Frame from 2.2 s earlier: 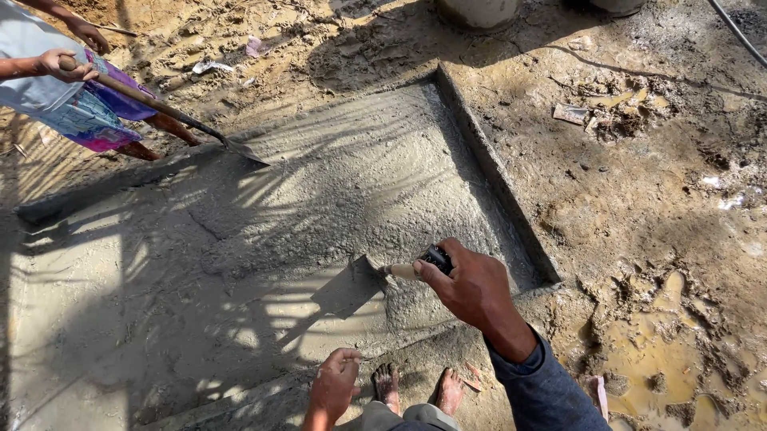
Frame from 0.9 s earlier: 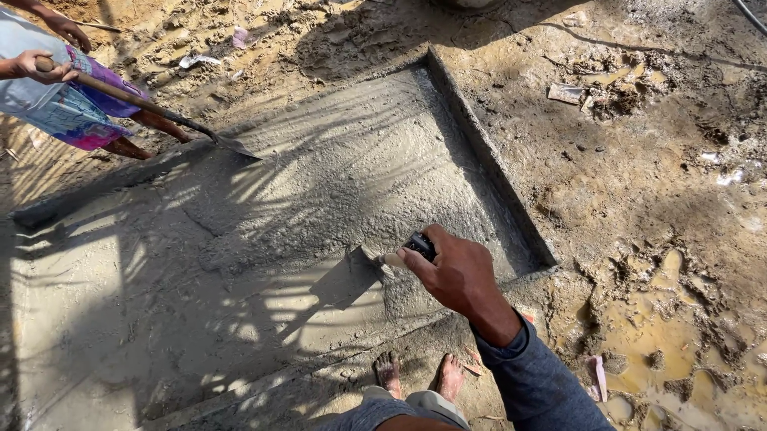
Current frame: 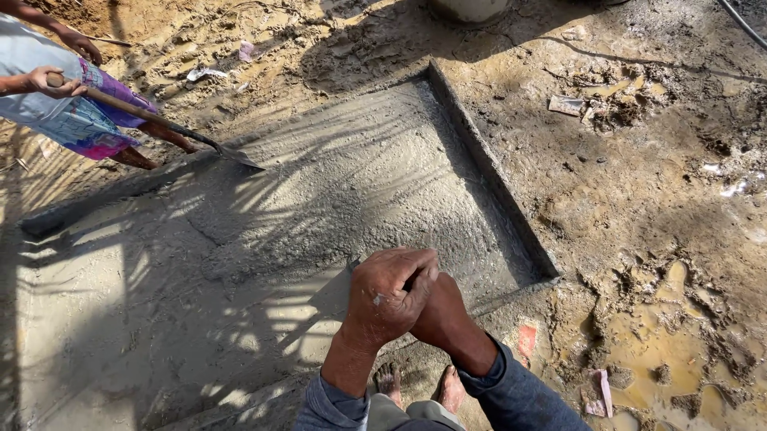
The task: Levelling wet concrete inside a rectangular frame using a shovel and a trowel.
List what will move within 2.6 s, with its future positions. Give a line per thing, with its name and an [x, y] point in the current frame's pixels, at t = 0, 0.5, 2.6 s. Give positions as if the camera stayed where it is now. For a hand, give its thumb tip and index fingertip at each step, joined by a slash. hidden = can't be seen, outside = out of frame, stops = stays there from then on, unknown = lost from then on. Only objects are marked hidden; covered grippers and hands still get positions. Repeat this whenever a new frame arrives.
shovel with wooden shaft and black D-grip: [357, 266] [362, 313] [295, 320]
left hand: [436, 270]/[434, 255] [357, 263]/[366, 250] [211, 318]/[215, 316]
right hand: [389, 300]/[398, 294] [344, 322]/[352, 294] unknown

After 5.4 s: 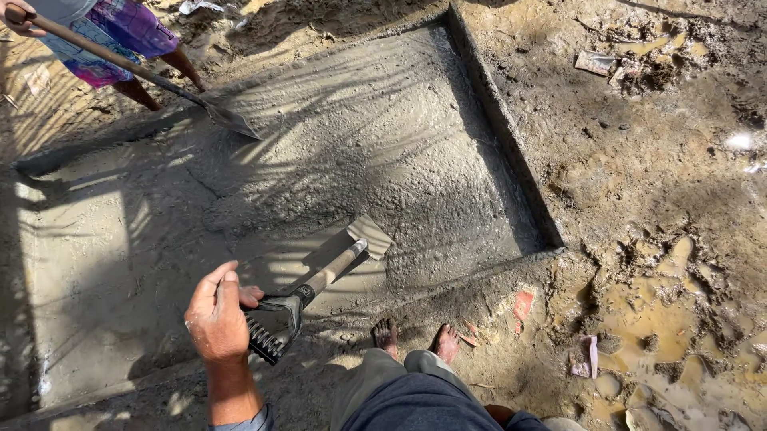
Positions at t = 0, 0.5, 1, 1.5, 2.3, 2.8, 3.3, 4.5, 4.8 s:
left hand: [230, 275]/[236, 264] [226, 277]/[232, 265] [227, 275]/[232, 263] [225, 277]/[231, 265] [225, 285]/[231, 273] [223, 286]/[230, 274] [221, 289]/[227, 275] stops

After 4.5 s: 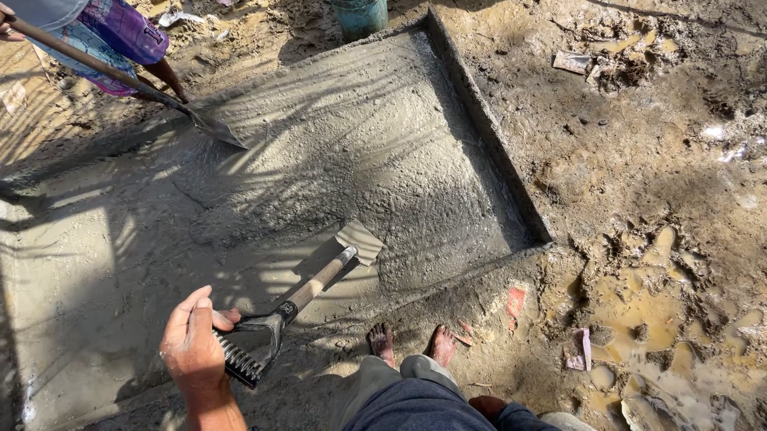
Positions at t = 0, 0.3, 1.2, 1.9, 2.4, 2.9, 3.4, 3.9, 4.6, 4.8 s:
shovel with wooden shaft and black D-grip: [306, 293] [305, 294] [305, 295] [302, 296] [303, 293] [308, 288] [361, 254] [457, 271] [457, 277] [468, 269]
left hand: [201, 302]/[207, 289] [200, 303]/[207, 289] [198, 302]/[205, 289] [193, 302]/[200, 288] [192, 302]/[199, 288] [198, 290]/[207, 277] [297, 221]/[304, 214] [454, 253]/[456, 242] [427, 269]/[428, 277] [438, 265]/[441, 276]
right hand: [467, 414]/[466, 411] [467, 414]/[467, 413] [465, 417]/[467, 416] [464, 416]/[466, 417] [462, 417]/[461, 420] [464, 413]/[464, 414] [476, 430]/[481, 423] [494, 370]/[517, 332] [537, 335]/[529, 299] [561, 312]/[557, 298]

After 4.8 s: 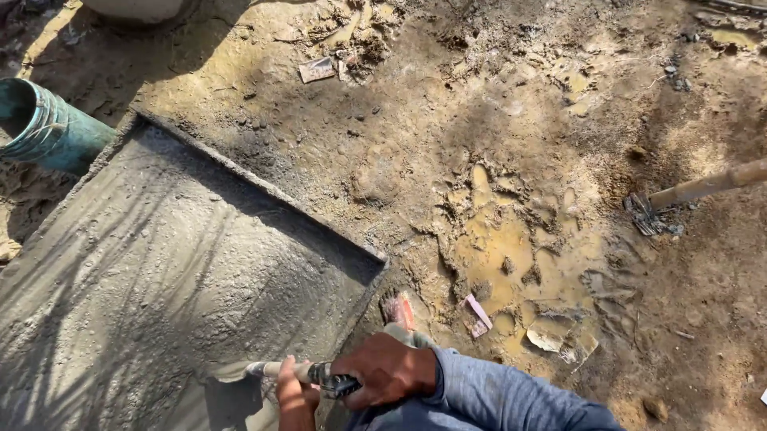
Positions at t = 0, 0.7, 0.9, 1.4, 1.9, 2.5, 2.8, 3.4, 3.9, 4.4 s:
shovel with wooden shaft and black D-grip: [291, 371] [287, 254] [275, 244] [127, 185] outside outside [17, 280] [177, 337] [217, 330] [203, 322]
left hand: [288, 356]/[299, 360] [294, 280]/[306, 280] [293, 274]/[313, 265] [144, 237]/[150, 226] outside outside [28, 340]/[46, 331] [246, 411]/[251, 393] [314, 366]/[319, 344] [309, 378]/[315, 348]
right hand: [349, 405]/[345, 385] [353, 240]/[320, 235] [326, 218]/[294, 219] [153, 179]/[122, 180] outside outside [17, 234]/[65, 232] [147, 332]/[164, 330] [169, 334]/[175, 333] [161, 323]/[167, 321]

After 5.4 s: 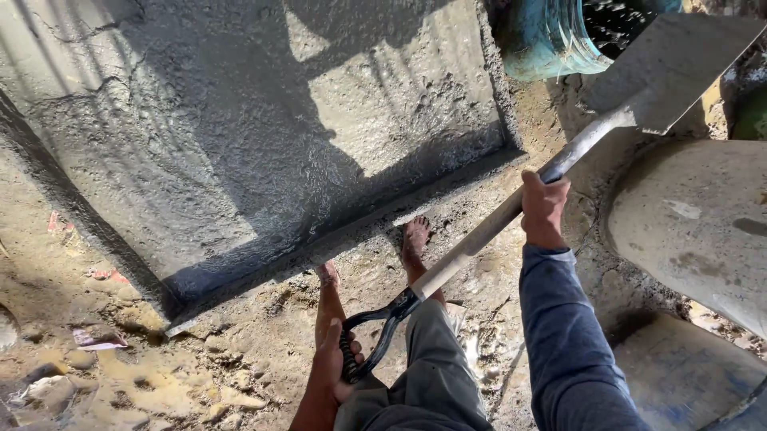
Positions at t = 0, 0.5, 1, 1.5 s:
shovel with wooden shaft and black D-grip: [490, 227] [318, 338] [269, 310] [289, 286]
right hand: [526, 173]/[539, 180] [341, 298]/[341, 292] [305, 251]/[301, 255] [327, 240]/[329, 236]

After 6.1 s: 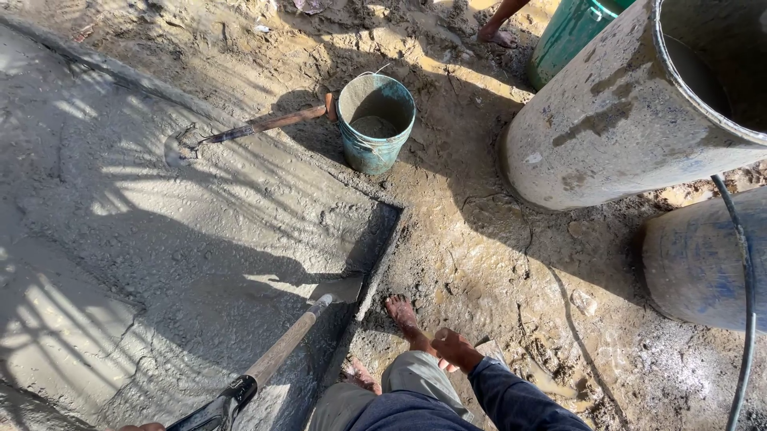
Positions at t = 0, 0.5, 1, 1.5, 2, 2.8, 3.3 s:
shovel with wooden shaft and black D-grip: hidden hidden [279, 353] [200, 379] [165, 412] [264, 388] [320, 352]
right hand: [432, 340]/[435, 339] [429, 342]/[432, 340] [431, 334]/[434, 333] [395, 276]/[400, 276] [339, 258]/[355, 251] outside/[243, 373] [328, 326]/[322, 299]

